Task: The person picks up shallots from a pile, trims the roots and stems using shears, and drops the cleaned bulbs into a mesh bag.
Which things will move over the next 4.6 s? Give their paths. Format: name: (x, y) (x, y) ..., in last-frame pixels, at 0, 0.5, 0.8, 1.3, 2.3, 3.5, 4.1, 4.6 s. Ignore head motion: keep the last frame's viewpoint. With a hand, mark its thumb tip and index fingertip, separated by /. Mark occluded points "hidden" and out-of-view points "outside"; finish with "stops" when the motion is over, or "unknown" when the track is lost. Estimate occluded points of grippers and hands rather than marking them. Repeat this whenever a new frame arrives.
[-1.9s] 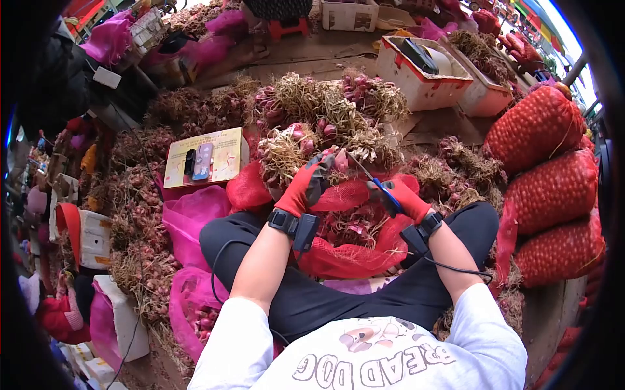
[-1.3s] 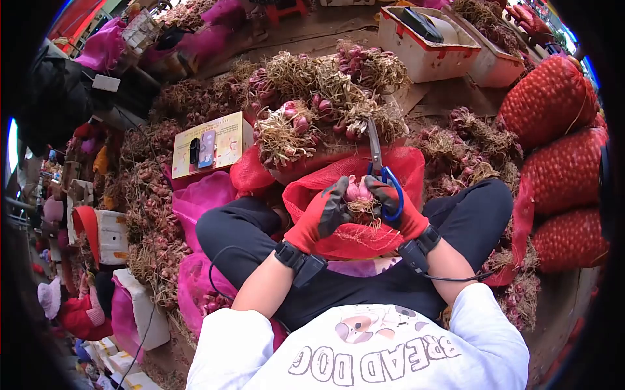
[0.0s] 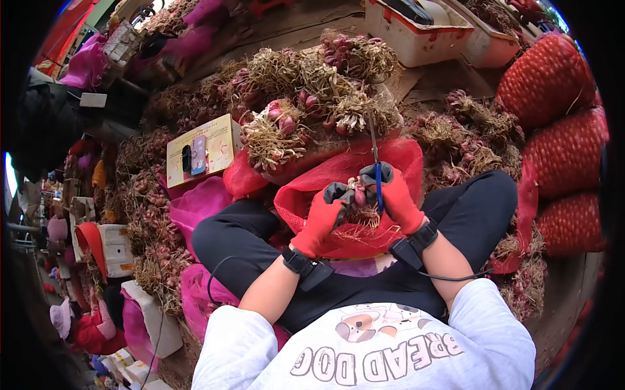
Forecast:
blue-handled shears: (377, 161) (381, 159) (371, 165) (375, 162) (369, 174) (358, 189) (367, 198) (365, 194)
small shallot cluster: (356, 193) (356, 188) (342, 178) (344, 182) (305, 166) (321, 170) stops
left hand: (346, 200)/(350, 193) (355, 205)/(352, 185) (336, 179)/(340, 175) (326, 177)/(339, 174) (288, 164)/(303, 159) (325, 181)/(315, 164) stops
right hand: (365, 181)/(364, 174) (369, 176)/(370, 168) (363, 179)/(359, 177) (367, 176)/(362, 175) (363, 191)/(371, 178) (357, 202)/(364, 192) (364, 213)/(377, 202) (364, 209)/(372, 197)

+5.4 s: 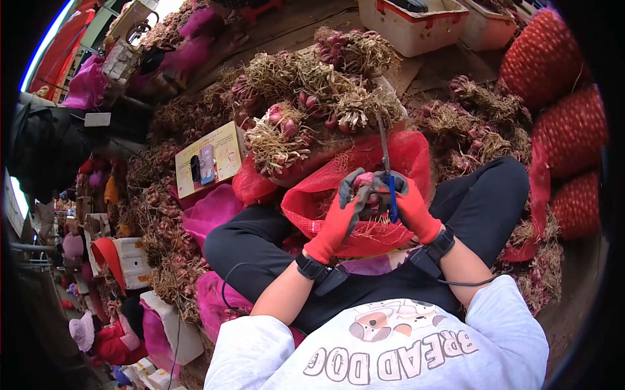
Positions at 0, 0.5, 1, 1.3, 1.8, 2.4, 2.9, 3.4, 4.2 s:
blue-handled shears: (388, 170) (368, 191) (372, 196) (372, 198) (403, 165) (382, 167) (410, 160) (385, 170) (395, 161)
small shallot cluster: (365, 182) (313, 167) (318, 172) (320, 170) (343, 184) (364, 197) (386, 184) (362, 194) (344, 184)
left hand: (365, 191)/(366, 177) (307, 171)/(307, 159) (308, 173)/(314, 160) (309, 172)/(313, 155) (341, 190)/(346, 174) (367, 209)/(369, 190) (368, 203)/(369, 182) (364, 198)/(364, 189) (352, 186)/(362, 190)
right hand: (379, 189)/(374, 180) (370, 210)/(378, 192) (375, 212)/(380, 200) (376, 215)/(378, 215) (396, 186)/(396, 185) (372, 187)/(374, 178) (400, 166)/(390, 167) (377, 186)/(370, 177) (386, 178)/(379, 168)

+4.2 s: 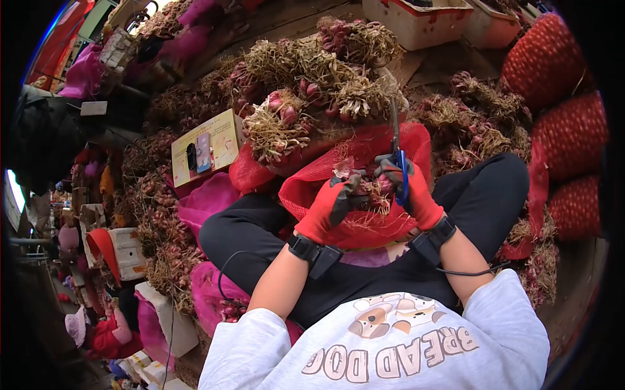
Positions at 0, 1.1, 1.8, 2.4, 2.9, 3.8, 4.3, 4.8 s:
blue-handled shears: (397, 151) (379, 165) (383, 180) (382, 182) (386, 176) (394, 170) (384, 163) (381, 172)
small shallot cluster: (345, 174) (335, 162) (329, 172) (334, 174) (335, 164) (341, 162) (369, 177) (346, 171)
left hand: (353, 176)/(363, 180) (348, 181)/(344, 157) (324, 170)/(334, 160) (329, 181)/(335, 168) (336, 172)/(335, 156) (345, 179)/(338, 155) (367, 194)/(365, 169) (347, 183)/(348, 170)
right hand: (388, 168)/(381, 158) (373, 184)/(379, 169) (387, 196)/(395, 181) (382, 198)/(391, 187) (383, 194)/(392, 183) (385, 181)/(388, 181) (377, 185)/(370, 176) (376, 193)/(388, 173)

